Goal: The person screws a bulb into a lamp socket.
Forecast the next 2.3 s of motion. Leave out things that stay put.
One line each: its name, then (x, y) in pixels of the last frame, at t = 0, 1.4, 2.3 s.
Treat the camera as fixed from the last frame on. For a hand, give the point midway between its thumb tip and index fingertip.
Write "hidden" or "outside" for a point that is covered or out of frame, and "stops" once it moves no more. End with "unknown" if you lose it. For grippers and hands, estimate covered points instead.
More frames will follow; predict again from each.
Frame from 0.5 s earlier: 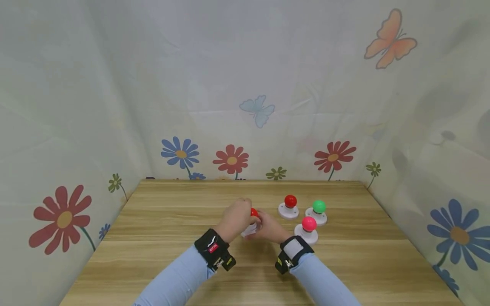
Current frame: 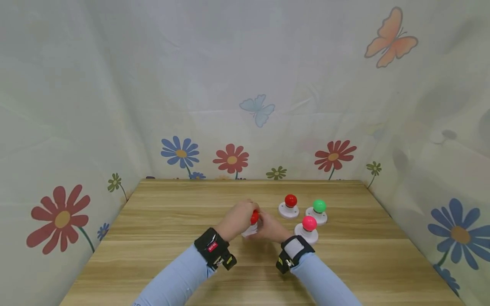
left hand: (259, 214) (259, 215) (217, 221)

